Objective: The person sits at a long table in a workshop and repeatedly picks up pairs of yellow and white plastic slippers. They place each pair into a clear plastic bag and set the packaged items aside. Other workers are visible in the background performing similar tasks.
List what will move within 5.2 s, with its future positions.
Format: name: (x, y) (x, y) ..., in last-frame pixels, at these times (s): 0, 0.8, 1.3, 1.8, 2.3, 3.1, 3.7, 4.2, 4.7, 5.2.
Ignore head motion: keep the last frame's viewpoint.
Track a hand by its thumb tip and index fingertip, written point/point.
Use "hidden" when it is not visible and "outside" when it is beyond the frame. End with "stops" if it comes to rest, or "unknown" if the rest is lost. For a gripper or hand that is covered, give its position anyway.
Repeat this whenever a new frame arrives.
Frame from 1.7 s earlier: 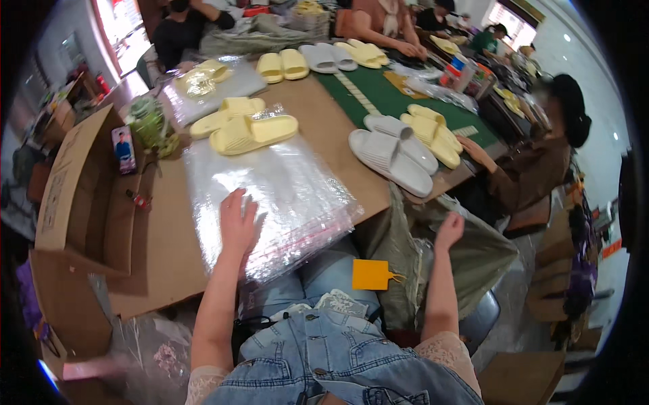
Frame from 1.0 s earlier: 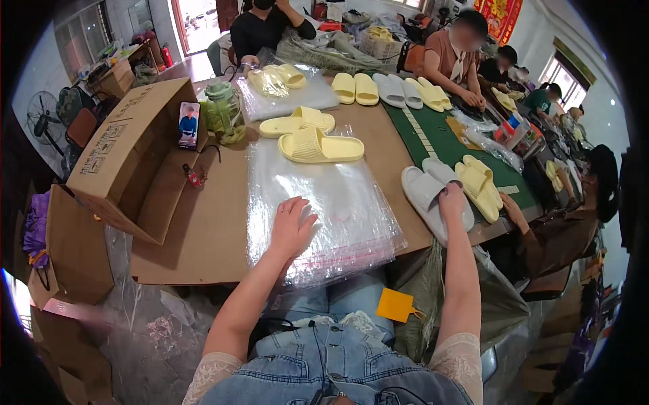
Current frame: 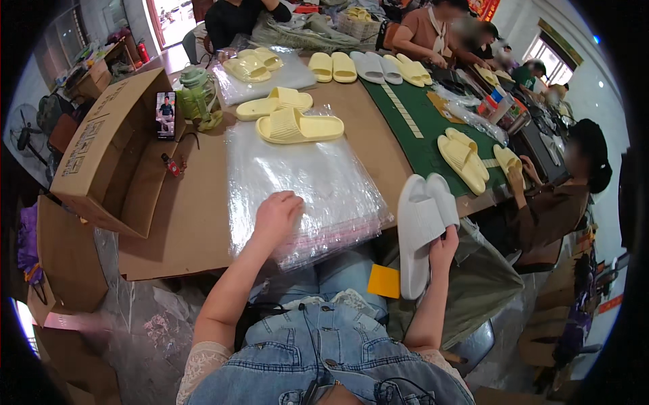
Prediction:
pair of white slippers: (424, 225) (340, 243) (322, 209) (332, 197) (335, 202) (334, 200) (331, 199) (344, 206) (430, 228) (464, 295)
clear plastic bag: (307, 205) (312, 200) (326, 220) (335, 211) (335, 214) (334, 207) (333, 208) (346, 211) (428, 228) (462, 296)
left hand: (299, 207)/(300, 202) (331, 224)/(333, 216) (351, 285)/(363, 270) (341, 265)/(348, 237) (306, 213)/(302, 180) (304, 209)/(300, 182) (304, 208)/(299, 182) (295, 201)/(293, 183) stops
right hand: (434, 226)/(438, 216) (335, 238)/(342, 230) (328, 213)/(336, 207) (328, 200)/(340, 185) (353, 287)/(350, 269) (332, 196)/(352, 191) (328, 195)/(342, 192) (345, 206)/(355, 206) (444, 227)/(447, 226) (474, 286)/(478, 285)

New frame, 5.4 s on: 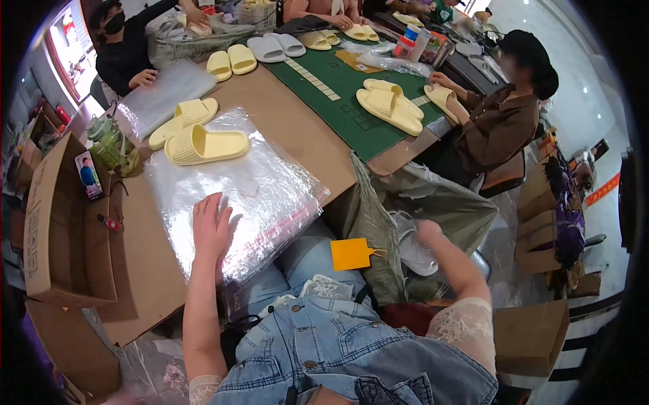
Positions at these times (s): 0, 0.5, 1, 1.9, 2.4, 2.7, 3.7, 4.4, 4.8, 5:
pair of white slippers: (414, 247) (401, 234) stops
pair of yellow slippers: (390, 105) (390, 105) (389, 103) (323, 133) (328, 135) (325, 145) (286, 197) (312, 223) (300, 241) (301, 254)
clear plastic bag: (414, 247) (401, 236) stops
clear plastic bag: hidden hidden hidden hidden hidden hidden (218, 203) (223, 203) (227, 206) (235, 201)
left hand: (227, 211)/(220, 195) (224, 214)/(217, 197) (229, 213)/(221, 197) (231, 214)/(221, 198) (230, 214)/(221, 199) (231, 214)/(222, 200) (246, 247)/(235, 220) (251, 248)/(242, 218) (225, 219)/(231, 217) (230, 211)/(234, 208)
right hand: (417, 236)/(421, 232) (399, 225)/(404, 223) (387, 120)/(393, 112) (306, 155)/(315, 149) (337, 132)/(344, 123) (325, 135)/(335, 135) (293, 190)/(304, 193) (324, 218)/(330, 213) (317, 237)/(311, 222) (318, 253)/(308, 242)

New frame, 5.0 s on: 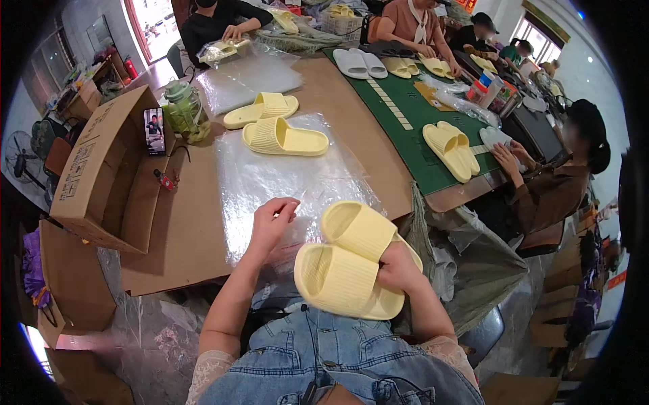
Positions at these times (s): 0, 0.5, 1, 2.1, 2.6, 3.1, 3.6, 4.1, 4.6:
pair of yellow slippers: (355, 261) (349, 239) (310, 206) (326, 188) (321, 182) (359, 213) (478, 270) (438, 272) (448, 270)
clear plastic bag: (299, 197) (309, 199) (321, 220) (328, 207) (324, 198) (362, 219) (476, 277) (437, 278) (446, 276)
left hand: (293, 205)/(296, 203) (325, 218)/(325, 212) (368, 295)/(374, 287) (309, 231)/(307, 197) (304, 226)/(296, 189) (294, 210)/(282, 185) (291, 211)/(285, 190) stops
right hand: (364, 267)/(358, 254) (344, 241)/(353, 242) (312, 204)/(321, 206) (366, 270)/(356, 269) (318, 181)/(334, 183) (366, 215)/(375, 214) (484, 261)/(491, 260) (445, 268)/(448, 270) (465, 186)/(468, 187)

